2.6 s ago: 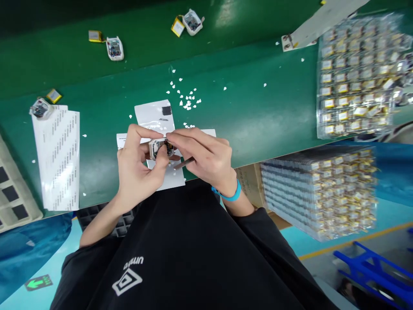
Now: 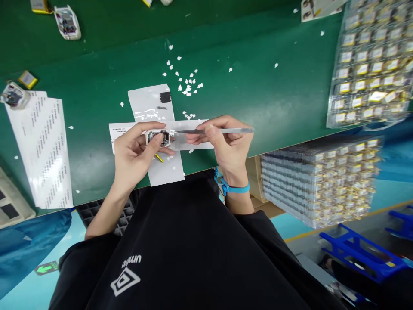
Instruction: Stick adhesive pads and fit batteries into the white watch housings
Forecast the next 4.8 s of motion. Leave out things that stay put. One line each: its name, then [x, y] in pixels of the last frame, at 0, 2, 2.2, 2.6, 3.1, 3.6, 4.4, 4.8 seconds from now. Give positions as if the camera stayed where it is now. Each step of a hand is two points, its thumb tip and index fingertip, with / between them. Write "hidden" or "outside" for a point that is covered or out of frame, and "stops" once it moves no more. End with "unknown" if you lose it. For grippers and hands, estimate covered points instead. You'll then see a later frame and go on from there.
white watch housing with attached yellow battery: [158, 138] [163, 141] [146, 132] [151, 126] [154, 130] [159, 131] [145, 116] [135, 106]
metal tweezers: [213, 131] [205, 135] [201, 112] [189, 108] [200, 100] [208, 102] [196, 113] [220, 137]
thin black adhesive strip: [161, 108] [161, 108] [161, 108] [161, 106] [166, 112] [170, 115] [174, 108] [179, 99]
small white adhesive pad: [172, 135] [155, 139] hidden hidden hidden hidden hidden hidden
left hand: [167, 139]/[166, 129] [162, 141]/[165, 126] [148, 127]/[149, 118] [155, 122]/[162, 120] [160, 130]/[164, 126] [166, 130]/[167, 126] [168, 138]/[172, 135] [139, 108]/[139, 114]
right hand: [204, 123]/[197, 130] [199, 129]/[190, 132] [190, 113]/[182, 113] [180, 110]/[172, 108] [187, 96]/[181, 107] [194, 98]/[186, 108] [195, 115]/[182, 109] [205, 138]/[196, 128]

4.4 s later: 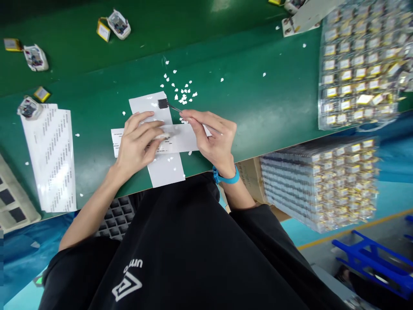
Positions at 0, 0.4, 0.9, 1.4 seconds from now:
white watch housing with attached yellow battery: [145, 123] [136, 114] [150, 132] [156, 139]
metal tweezers: [192, 119] [211, 140] [188, 166] [197, 170]
left hand: [167, 142]/[170, 140] [139, 116]/[139, 121] [153, 132]/[143, 136] [163, 137]/[152, 142]
right hand: [190, 121]/[179, 116] [199, 141]/[189, 132] [174, 161]/[165, 157] [178, 162]/[169, 163]

